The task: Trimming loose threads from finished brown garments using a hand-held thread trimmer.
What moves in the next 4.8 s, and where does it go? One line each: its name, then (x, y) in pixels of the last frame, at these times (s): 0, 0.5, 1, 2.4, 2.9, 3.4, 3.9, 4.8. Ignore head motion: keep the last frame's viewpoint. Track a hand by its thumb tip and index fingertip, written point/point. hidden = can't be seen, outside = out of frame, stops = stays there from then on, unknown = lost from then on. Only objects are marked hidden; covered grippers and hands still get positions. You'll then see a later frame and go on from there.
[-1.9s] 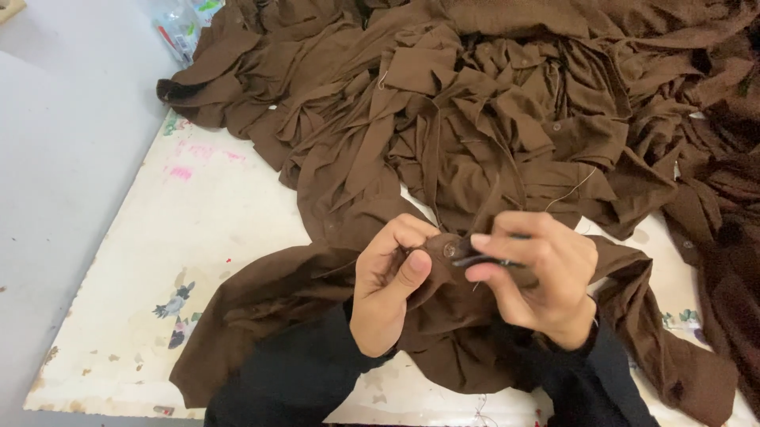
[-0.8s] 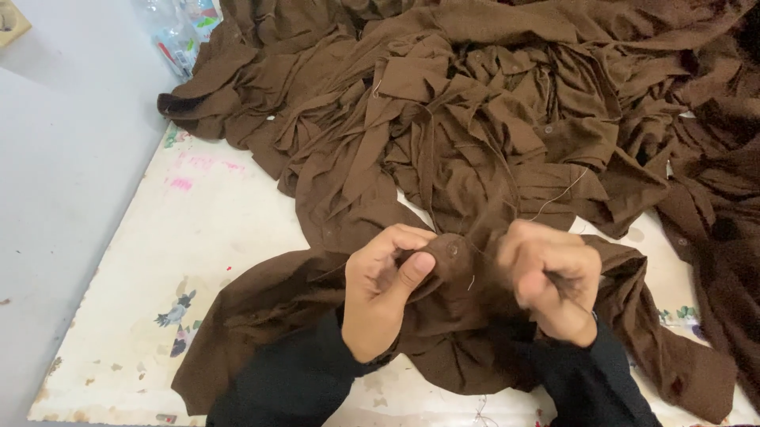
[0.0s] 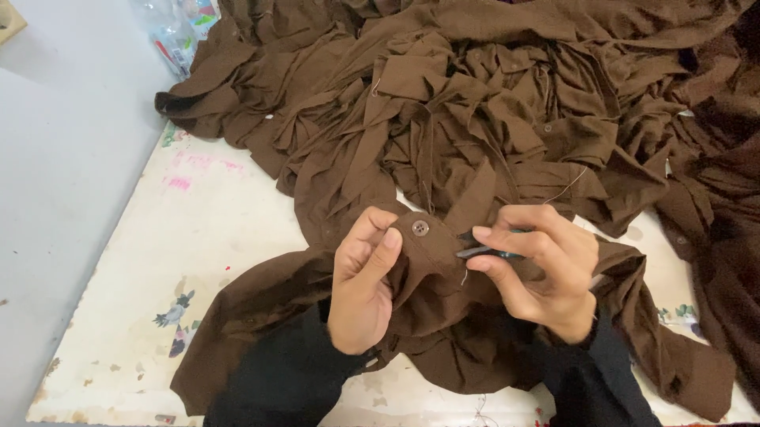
black and teal thread trimmer: (492, 250) (490, 246) (497, 248) (476, 252) (524, 255) (530, 246) (498, 249) (493, 280)
left hand: (394, 232)/(399, 233) (392, 227)/(399, 223) (401, 240)/(405, 240) (425, 249)/(432, 248) (433, 254)/(439, 257) (413, 243)/(420, 246) (422, 253)/(424, 258) (425, 260)/(440, 268)
right hand: (471, 254)/(483, 232) (465, 249)/(481, 233) (472, 242)/(482, 233) (458, 257)/(464, 240) (485, 226)/(476, 248) (510, 284)/(513, 230) (478, 243)/(484, 241) (503, 253)/(465, 242)

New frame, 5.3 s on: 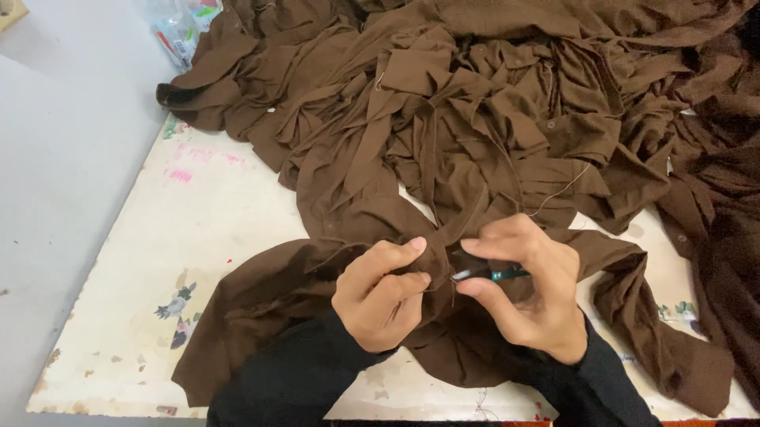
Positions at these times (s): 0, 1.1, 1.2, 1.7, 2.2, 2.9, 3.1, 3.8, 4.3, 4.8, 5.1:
brown button-up shirt: (442, 294) (450, 290) (450, 285) (443, 282) (443, 284) (446, 288) (448, 289) (457, 291) (427, 285) (381, 300) (371, 310)
black and teal thread trimmer: (489, 270) (563, 260) (561, 251) (587, 244) (571, 251) (582, 217) (554, 258) (575, 261) (494, 367) (377, 419) outside
left hand: (413, 258)/(422, 279) (446, 257)/(424, 269) (414, 229)/(398, 242) (404, 219)/(400, 225) (402, 223)/(396, 237) (412, 232)/(413, 248) (416, 231)/(415, 253) (440, 252)/(436, 267) (356, 233)/(368, 216) (354, 366)/(350, 322) (338, 382)/(328, 340)
right hand: (460, 279)/(472, 245) (533, 222)/(524, 263) (524, 211)/(546, 182) (562, 203)/(534, 232) (527, 221)/(518, 238) (563, 178)/(541, 166) (514, 257)/(513, 176) (533, 273)/(526, 196) (494, 313)/(466, 310) outside/(364, 373) outside

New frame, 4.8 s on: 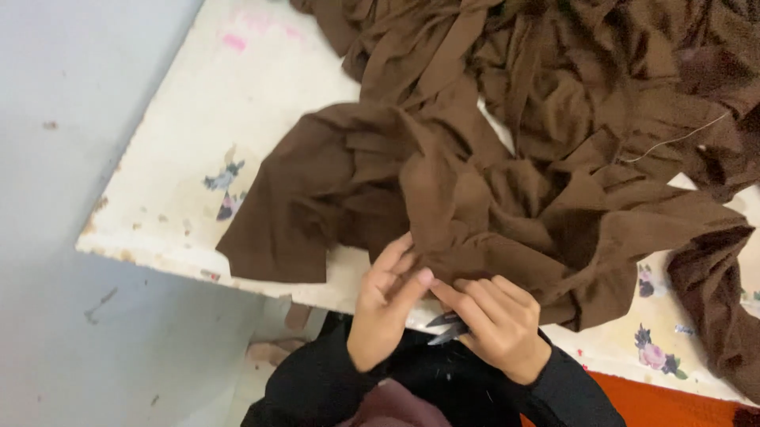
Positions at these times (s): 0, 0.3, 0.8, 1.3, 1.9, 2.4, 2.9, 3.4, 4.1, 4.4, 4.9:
brown button-up shirt: (475, 208) (453, 219) (429, 209) (442, 204) stops
black and teal thread trimmer: (451, 327) (525, 375) (430, 306) (507, 321) (448, 324) (443, 311) (447, 296) (451, 290) (436, 299) (470, 303) (478, 295)
left hand: (429, 271)/(425, 227) (402, 284)/(395, 242) (394, 303)/(409, 281) (389, 291)/(390, 268) (400, 302)/(408, 292) (397, 289)/(404, 290) (399, 296)/(400, 289) (396, 289)/(400, 292) (397, 295)/(397, 300) (391, 291)/(390, 303) (385, 289)/(380, 303)
right hand: (451, 343)/(436, 281) (491, 346)/(473, 345) (408, 279)/(394, 280) (471, 316)/(472, 324) (413, 288)/(412, 276) (421, 291)/(417, 305) (426, 296)/(443, 276) (431, 293)/(456, 283) (413, 310)/(424, 294) (453, 309)/(482, 290) (463, 304)/(470, 273)

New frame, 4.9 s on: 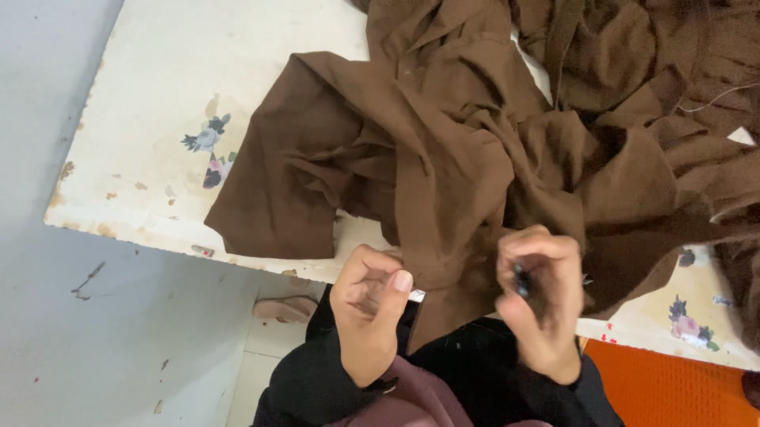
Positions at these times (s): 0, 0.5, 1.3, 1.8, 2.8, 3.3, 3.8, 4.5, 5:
black and teal thread trimmer: (524, 282) (488, 285) (474, 277) (525, 395) (453, 324) (496, 365) (521, 256) stops
left hand: (407, 273)/(400, 288) (409, 279)/(402, 289) (406, 280)/(402, 293) (390, 258)/(387, 270) (399, 263)/(395, 272) (353, 219)/(355, 229) (389, 247)/(365, 199) (381, 257)/(370, 259) (405, 234)/(391, 234)
right hand: (506, 295)/(511, 254) (462, 279)/(472, 263) (460, 271)/(468, 275) (481, 392)/(478, 375) (417, 316)/(427, 275) (508, 364)/(475, 308) (535, 267)/(514, 220) (533, 272)/(513, 222) (529, 273)/(512, 225)

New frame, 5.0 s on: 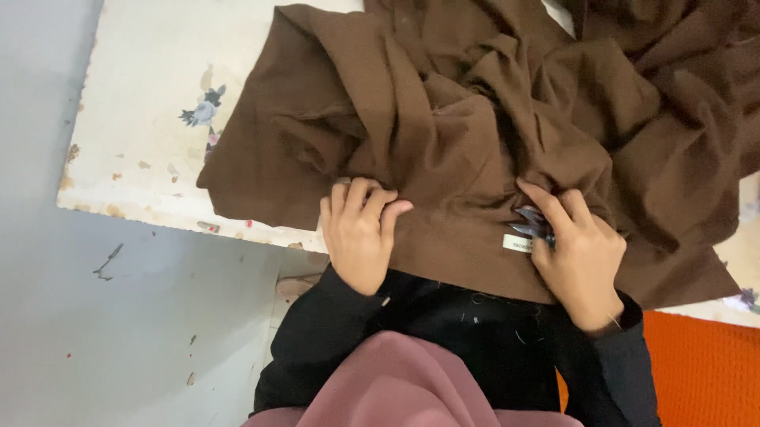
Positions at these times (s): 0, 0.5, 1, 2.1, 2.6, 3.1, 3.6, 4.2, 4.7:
brown button-up shirt: (481, 130) (487, 132) (480, 131) (470, 138) (464, 139) (468, 138) (476, 127) (475, 138) (491, 138)
black and teal thread trimmer: (534, 225) (535, 227) (535, 226) (437, 252) (414, 255) (425, 262) (648, 262) (548, 266) (619, 282)
left hand: (409, 199)/(395, 200) (372, 197)/(377, 213) (388, 226)/(380, 226) (352, 236)/(373, 243) (360, 240)/(379, 248) (366, 239)/(387, 250) (392, 226)/(414, 221) (396, 248)/(390, 225) (493, 284)/(512, 278)
right hand: (547, 237)/(527, 186) (549, 238)/(527, 184) (548, 237)/(527, 184) (415, 260)/(423, 233) (409, 254)/(406, 252) (415, 263)/(414, 263) (609, 228)/(631, 231) (551, 258)/(535, 248) (566, 252)/(577, 251)

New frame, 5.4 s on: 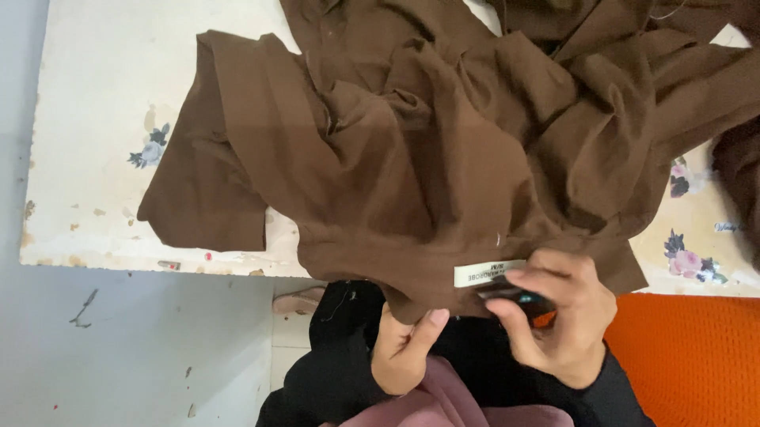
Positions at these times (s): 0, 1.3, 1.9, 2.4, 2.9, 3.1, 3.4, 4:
black and teal thread trimmer: (518, 297) (500, 297) (548, 305) (507, 317) (521, 283) (521, 283) (518, 289) (590, 311)
left hand: (440, 308)/(437, 329) (448, 316)/(464, 303) (408, 271)/(400, 237) (398, 271)/(399, 239) (385, 260)/(399, 235) (387, 263)/(402, 237) (384, 264)/(402, 237) (348, 232)/(366, 204)
right hand: (489, 297)/(514, 273) (476, 297)/(481, 294) (491, 296)/(511, 254) (481, 280)/(482, 276) (484, 288)/(507, 270) (483, 290)/(504, 275) (484, 285)/(498, 280) (560, 280)/(560, 271)

